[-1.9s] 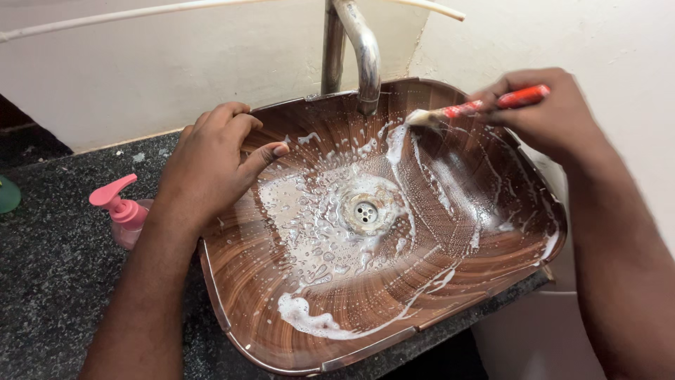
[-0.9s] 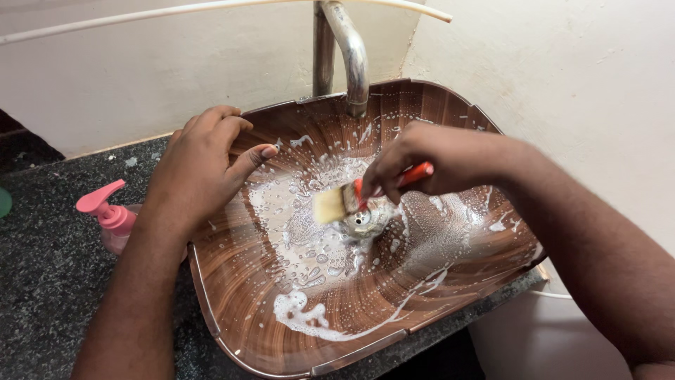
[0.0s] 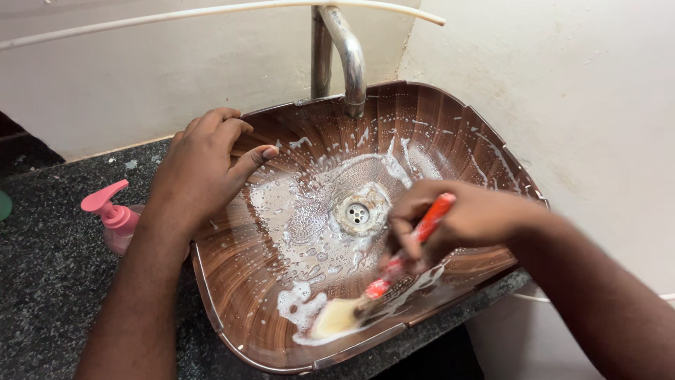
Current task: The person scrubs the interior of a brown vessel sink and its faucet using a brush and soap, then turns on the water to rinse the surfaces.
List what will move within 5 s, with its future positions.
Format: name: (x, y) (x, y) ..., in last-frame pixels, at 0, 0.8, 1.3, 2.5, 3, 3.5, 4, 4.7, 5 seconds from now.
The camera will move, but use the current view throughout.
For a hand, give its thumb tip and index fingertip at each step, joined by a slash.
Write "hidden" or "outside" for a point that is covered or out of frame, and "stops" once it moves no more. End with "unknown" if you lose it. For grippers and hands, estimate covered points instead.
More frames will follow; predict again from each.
red-handled paintbrush: (388, 274) (417, 156) (393, 228) (453, 274) (540, 162) (507, 241) (492, 204) (468, 203) (397, 289)
right hand: (419, 261)/(426, 257) (422, 156)/(434, 164) (405, 223)/(406, 221) (495, 266)/(500, 272) (559, 170)/(562, 183) (541, 251)/(541, 237) (513, 220)/(504, 209) (478, 225)/(472, 213) (422, 307)/(419, 301)

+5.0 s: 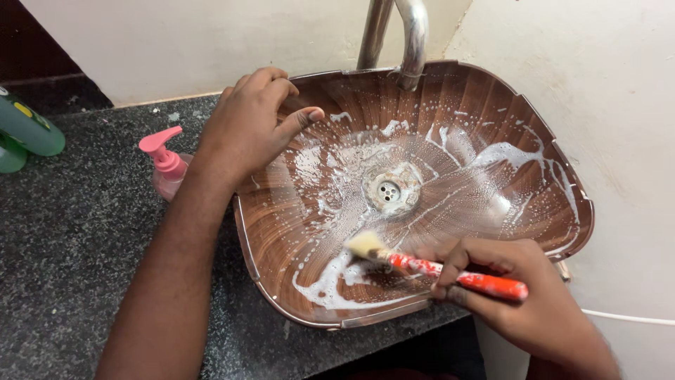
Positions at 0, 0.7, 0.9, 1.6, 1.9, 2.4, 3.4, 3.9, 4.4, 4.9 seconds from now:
red-handled paintbrush: (430, 269) (581, 158) (540, 161) (454, 252) (461, 239) (398, 283) (306, 148) (315, 105) (320, 114) (293, 143)
left hand: (322, 117)/(289, 93) (323, 117)/(291, 93) (324, 120)/(291, 93) (324, 119)/(289, 93) (324, 120)/(289, 97) (322, 115)/(289, 98) (208, 66)/(290, 59) (205, 63)/(287, 58) (209, 72)/(286, 62) (175, 64)/(287, 62)
right hand: (454, 290)/(452, 283) (579, 162)/(591, 156) (542, 166)/(551, 157) (467, 270)/(469, 261) (474, 247)/(476, 239) (409, 290)/(419, 278) (310, 140)/(315, 142) (318, 100)/(313, 104) (311, 127)/(319, 120) (292, 165)/(288, 158)

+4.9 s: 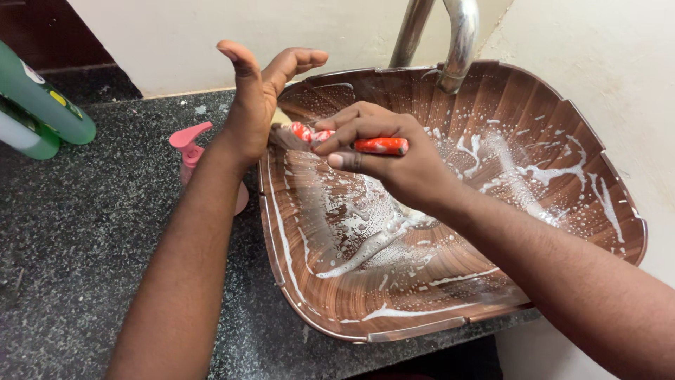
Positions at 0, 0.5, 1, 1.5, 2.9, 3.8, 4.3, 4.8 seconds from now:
red-handled paintbrush: (332, 139) (342, 177) (386, 237) (356, 134) (342, 139) (439, 137) (329, 166) (384, 149)
left hand: (221, 54)/(326, 57) (232, 56)/(332, 65) (248, 64)/(330, 70) (294, 82)/(325, 77) (311, 81)/(322, 52) (325, 80)/(327, 54) stops
right hand: (330, 163)/(325, 155) (367, 192)/(354, 185) (423, 236)/(406, 241) (362, 167)/(349, 158) (338, 202)/(339, 180) (403, 180)/(412, 162) (322, 211)/(324, 199) (388, 185)/(377, 178)

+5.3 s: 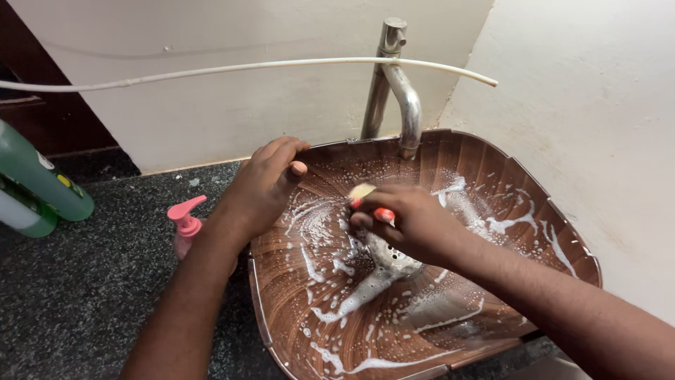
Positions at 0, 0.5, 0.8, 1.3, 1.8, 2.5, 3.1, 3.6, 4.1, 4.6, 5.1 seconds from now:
red-handled paintbrush: (368, 204) (373, 234) (421, 191) (389, 230) (416, 201) (416, 263) (459, 182) (444, 257) (414, 219) (466, 207) (408, 213)
left hand: (300, 170)/(305, 145) (306, 169)/(306, 148) (307, 170)/(306, 151) (309, 167)/(307, 151) (305, 168)/(303, 152) (310, 170)/(302, 151) (314, 174)/(301, 154) stops
right hand: (359, 221)/(365, 215) (385, 230)/(381, 238) (410, 191)/(418, 194) (393, 234)/(385, 236) (422, 203)/(418, 208) (427, 250)/(416, 261) (455, 172)/(454, 180) (433, 235)/(444, 250) (425, 226)/(418, 225) (465, 190)/(460, 195) (415, 212)/(407, 210)

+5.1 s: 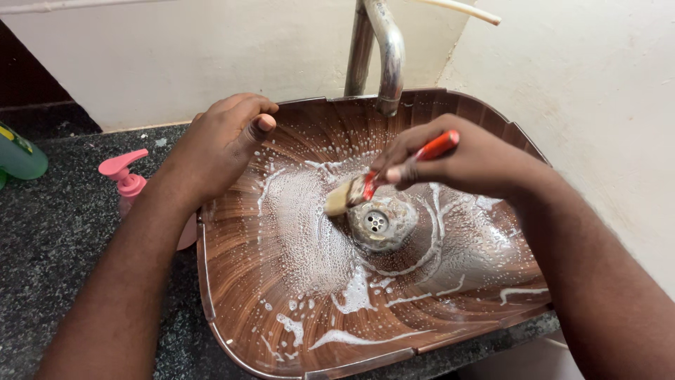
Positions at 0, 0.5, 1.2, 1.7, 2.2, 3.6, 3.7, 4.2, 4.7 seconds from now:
red-handled paintbrush: (386, 176) (453, 160) (424, 246) (404, 154) (455, 214) (455, 218) (450, 228) (346, 218) (471, 135)
right hand: (392, 175)/(385, 173) (455, 154)/(444, 153) (432, 238)/(414, 243) (410, 165)/(398, 166) (448, 205)/(439, 210) (435, 201)/(434, 205) (430, 211)/(425, 223) (366, 227)/(349, 225) (476, 141)/(473, 130)

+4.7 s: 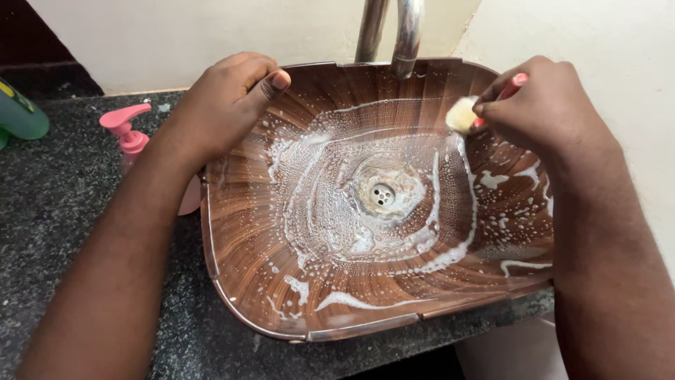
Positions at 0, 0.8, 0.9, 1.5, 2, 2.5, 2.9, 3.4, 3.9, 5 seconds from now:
red-handled paintbrush: (485, 108) (349, 170) (383, 130) (413, 218) (366, 129) (438, 199) (340, 189) (400, 137) (448, 210) (489, 156)
right hand: (489, 114)/(487, 103) (359, 190)/(343, 188) (385, 158)/(369, 148) (384, 202)/(388, 219) (373, 160)/(366, 157) (422, 187)/(442, 198) (347, 178)/(344, 196) (402, 174)/(406, 172) (402, 206)/(419, 208) (435, 178)/(452, 174)

